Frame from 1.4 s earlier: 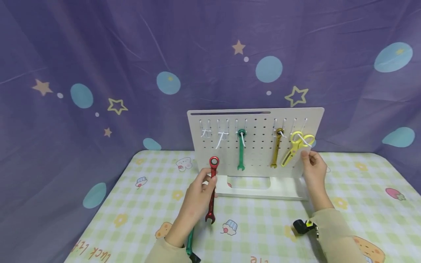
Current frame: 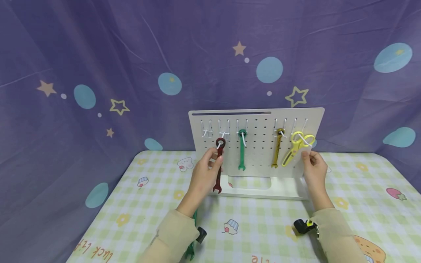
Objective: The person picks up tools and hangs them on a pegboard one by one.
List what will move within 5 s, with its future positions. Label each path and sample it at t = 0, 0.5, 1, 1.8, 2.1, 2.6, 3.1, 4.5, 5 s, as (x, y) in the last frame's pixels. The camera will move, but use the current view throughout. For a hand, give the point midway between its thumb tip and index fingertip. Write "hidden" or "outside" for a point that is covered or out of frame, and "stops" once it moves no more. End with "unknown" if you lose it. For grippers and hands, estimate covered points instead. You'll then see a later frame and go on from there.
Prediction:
red combination wrench: (219, 167) (222, 160) (223, 157) (225, 153) stops
large dark green wrench: (195, 221) (195, 221) (195, 221) (195, 221) (195, 221) (195, 221) (195, 221) (187, 227) (182, 223)
left hand: (218, 155) (219, 151) (221, 148) (218, 154) (216, 161) (210, 177) (195, 186) (188, 213) (187, 212)

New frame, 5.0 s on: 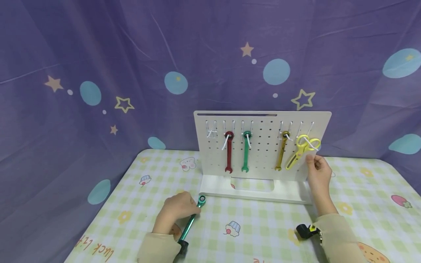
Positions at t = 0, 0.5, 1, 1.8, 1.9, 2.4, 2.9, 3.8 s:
large dark green wrench: (189, 224) (194, 208) (197, 189) (208, 160) (207, 159) (208, 154) (210, 151) (217, 150)
left hand: (189, 212) (195, 191) (195, 174) (201, 147) (202, 146) (203, 142) (206, 140) (210, 148)

